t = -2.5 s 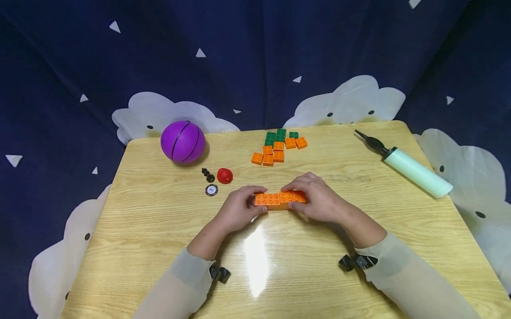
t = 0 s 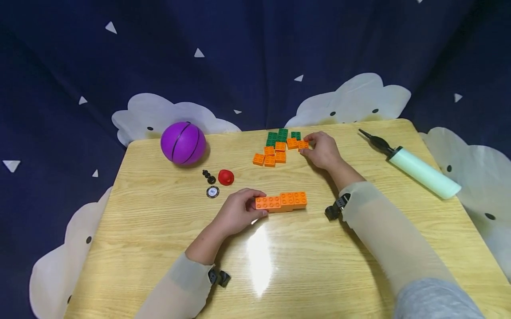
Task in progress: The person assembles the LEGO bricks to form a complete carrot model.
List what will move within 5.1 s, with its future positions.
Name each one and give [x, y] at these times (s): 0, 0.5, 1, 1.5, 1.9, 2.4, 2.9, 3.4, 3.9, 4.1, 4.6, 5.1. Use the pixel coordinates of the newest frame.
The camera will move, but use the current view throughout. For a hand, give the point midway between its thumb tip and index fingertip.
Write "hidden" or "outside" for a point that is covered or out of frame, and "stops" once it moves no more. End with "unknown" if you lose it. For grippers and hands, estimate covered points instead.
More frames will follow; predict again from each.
small orange LEGO brick: [303, 145] [304, 150] [297, 158] [286, 172] [280, 181] [274, 192] [274, 198] stops
right hand: [305, 145] [306, 150] [298, 158] [287, 172] [280, 182] [274, 191] [273, 198] [273, 201] [273, 202] [274, 202] [289, 202] [302, 200]

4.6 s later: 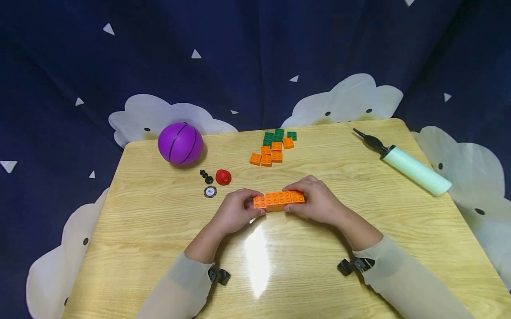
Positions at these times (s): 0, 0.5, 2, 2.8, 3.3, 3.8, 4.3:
left hand: [266, 204] [266, 204] [256, 172] [257, 159] [258, 157] [257, 161] [258, 162]
right hand: [286, 200] [298, 199] stops

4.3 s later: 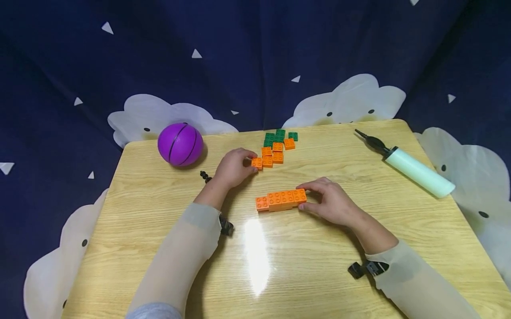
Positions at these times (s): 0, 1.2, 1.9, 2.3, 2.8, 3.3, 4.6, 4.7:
small orange LEGO brick: [257, 163] [258, 180] [257, 193] [259, 196] stops
left hand: [259, 163] [260, 179] [260, 193] [262, 196] stops

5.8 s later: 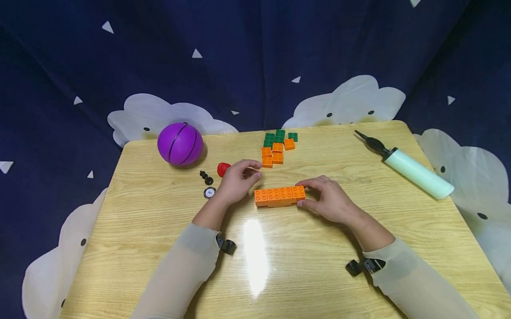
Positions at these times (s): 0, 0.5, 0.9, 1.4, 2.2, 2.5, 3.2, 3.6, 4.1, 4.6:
small orange LEGO brick: [267, 161] [267, 161] [267, 162] [267, 163] [267, 172] [265, 173] [261, 174] [257, 177] [255, 180] [260, 186]
left hand: [263, 171] [267, 167] [268, 164] [269, 164] [268, 173] [266, 174] [263, 176] [259, 178] [258, 181] [262, 188]

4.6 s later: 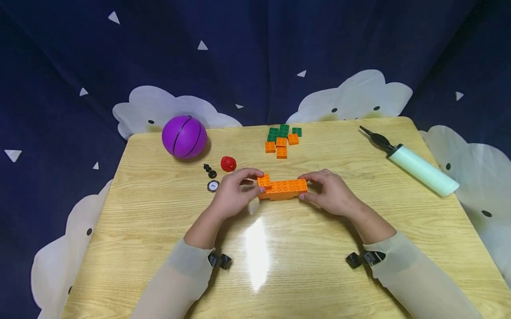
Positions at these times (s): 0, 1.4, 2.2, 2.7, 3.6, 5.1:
left hand: [266, 182] [271, 186] [273, 187] [271, 187] [273, 188] [269, 164]

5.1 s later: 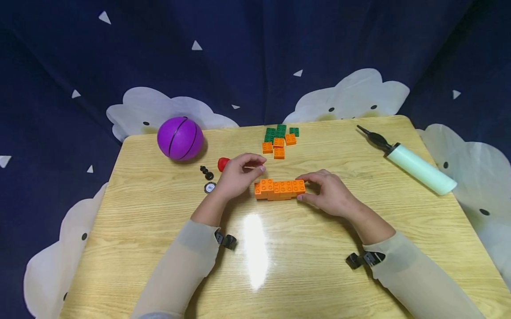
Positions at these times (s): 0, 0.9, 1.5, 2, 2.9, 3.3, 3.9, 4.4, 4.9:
small orange LEGO brick: [267, 148] [267, 148] [267, 148] [268, 149] [267, 154] [265, 156] [267, 158] [269, 162] [272, 170]
left hand: [267, 165] [268, 154] [268, 150] [269, 149] [267, 154] [266, 156] [267, 159] [269, 162] [273, 170]

